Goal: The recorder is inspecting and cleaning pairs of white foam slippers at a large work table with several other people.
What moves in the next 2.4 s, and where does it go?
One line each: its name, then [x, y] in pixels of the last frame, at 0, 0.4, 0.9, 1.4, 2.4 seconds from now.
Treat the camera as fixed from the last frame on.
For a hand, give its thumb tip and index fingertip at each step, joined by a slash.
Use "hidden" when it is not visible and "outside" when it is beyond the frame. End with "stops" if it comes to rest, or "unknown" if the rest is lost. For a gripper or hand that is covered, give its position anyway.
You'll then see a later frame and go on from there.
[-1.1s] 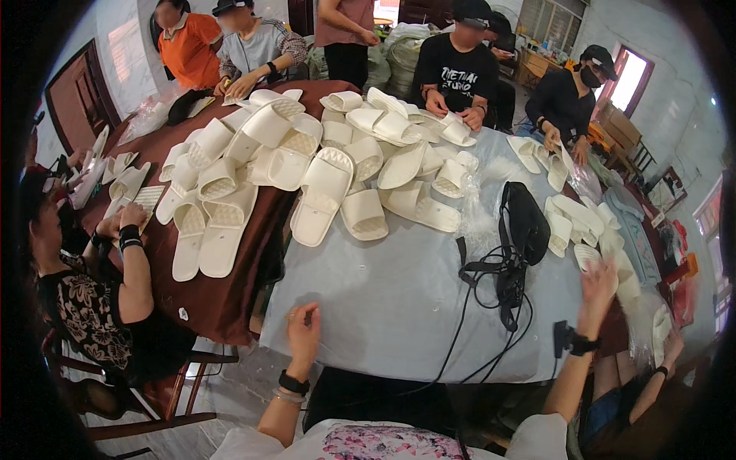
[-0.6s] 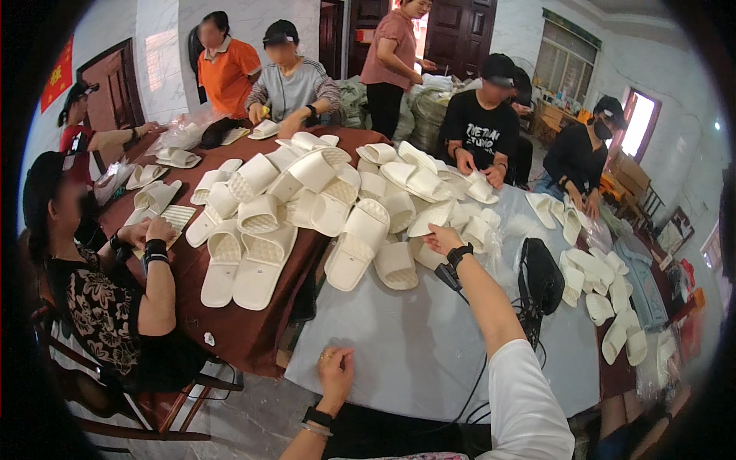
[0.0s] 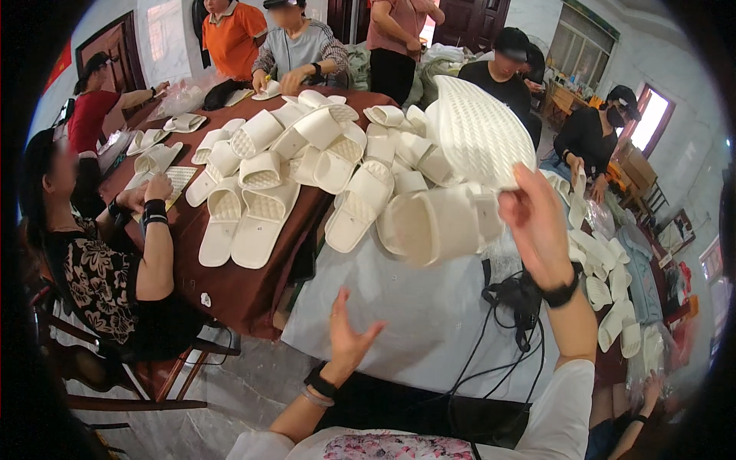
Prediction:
white foam slipper: [481, 133] [468, 311] [419, 260] [425, 288] [435, 322]
white foam slipper: [443, 223] [393, 318] [380, 311] [376, 302] [383, 318]
left hand: [382, 322]/[349, 293] [394, 343]/[376, 311] [357, 295]/[327, 279] [388, 360]/[365, 316] [429, 359]/[426, 335]
right hand: [525, 171]/[508, 172] [544, 336]/[502, 342] [465, 270]/[470, 256] [425, 313]/[442, 284] [455, 341]/[459, 338]

